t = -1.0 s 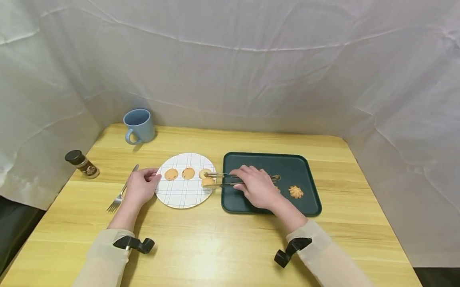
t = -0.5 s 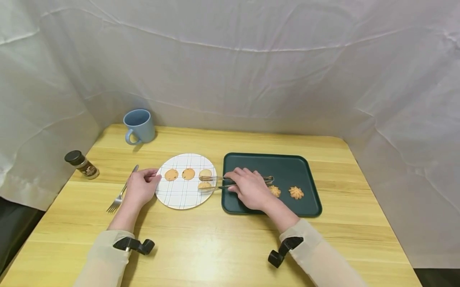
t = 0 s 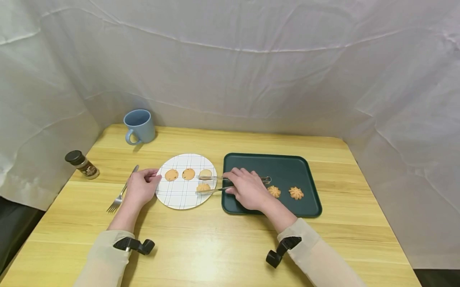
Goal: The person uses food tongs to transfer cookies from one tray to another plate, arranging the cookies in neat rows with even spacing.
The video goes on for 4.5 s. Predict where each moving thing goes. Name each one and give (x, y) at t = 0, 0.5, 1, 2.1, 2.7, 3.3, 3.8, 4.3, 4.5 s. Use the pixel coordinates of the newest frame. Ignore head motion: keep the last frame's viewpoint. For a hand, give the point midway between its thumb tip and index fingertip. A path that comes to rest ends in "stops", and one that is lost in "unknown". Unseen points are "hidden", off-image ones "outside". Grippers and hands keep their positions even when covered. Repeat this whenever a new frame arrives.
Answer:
metal food tongs: (226, 183) (225, 183) (225, 182) (241, 180) (269, 182) (292, 186) (301, 192) stops
right hand: (225, 183) (224, 182) (224, 181) (241, 180) (269, 183) (289, 187) (299, 192) stops

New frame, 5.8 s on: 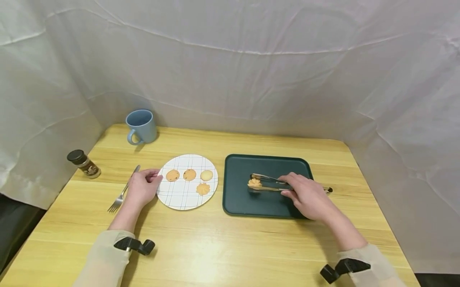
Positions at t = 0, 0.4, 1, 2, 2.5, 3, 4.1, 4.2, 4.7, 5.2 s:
metal food tongs: (282, 186) (269, 182) (249, 180) (220, 182) (211, 183) (211, 184) (258, 183) (266, 184) (292, 190) (313, 194)
flower-shaped cookie: (254, 184) (242, 181) (223, 180) (194, 186) (188, 189) stops
right hand: (280, 187) (268, 183) (249, 181) (219, 183) (211, 184) (212, 183) (258, 185) (263, 186) (289, 190) (308, 193)

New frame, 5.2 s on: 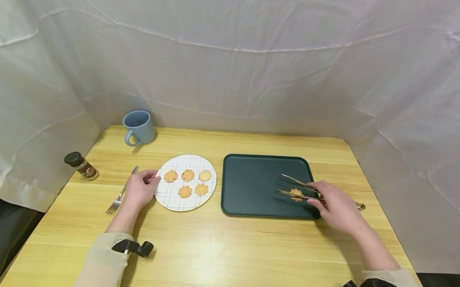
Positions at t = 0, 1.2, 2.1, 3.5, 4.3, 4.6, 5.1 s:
metal food tongs: (313, 194) (327, 199) (325, 199) (318, 195) (292, 188) (279, 186) (263, 184)
flower-shaped cookie: (296, 195) (296, 192) (295, 191) (286, 188) (261, 184) (250, 183) (234, 183)
right hand: (308, 192) (324, 198) (322, 196) (316, 194) (290, 187) (278, 187) (262, 185)

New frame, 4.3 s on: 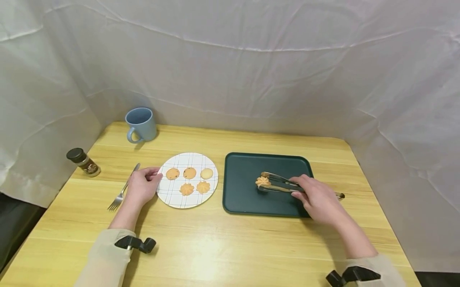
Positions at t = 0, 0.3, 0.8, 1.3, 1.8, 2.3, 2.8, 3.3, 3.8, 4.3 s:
metal food tongs: (293, 187) (281, 185) (264, 183) (252, 181) (241, 181) (231, 180) (219, 179) (209, 179) (197, 181) (193, 183)
flower-shaped cookie: (263, 183) (251, 182) (236, 181) (223, 182) (213, 182) (202, 181) (191, 181) (181, 181) (171, 187) (168, 187)
right hand: (292, 186) (280, 186) (263, 183) (251, 182) (241, 180) (230, 179) (219, 178) (208, 178) (197, 181) (194, 182)

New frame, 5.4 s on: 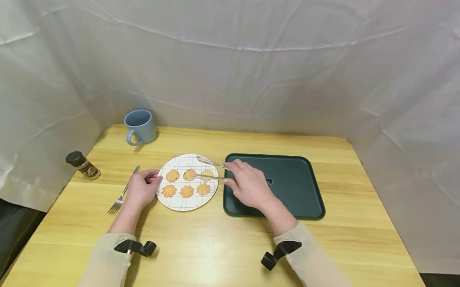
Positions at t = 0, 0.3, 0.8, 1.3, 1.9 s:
metal food tongs: (224, 172) (252, 167) (292, 165) (319, 169) hidden
right hand: (224, 172) (251, 167) (289, 164) (317, 165) unknown

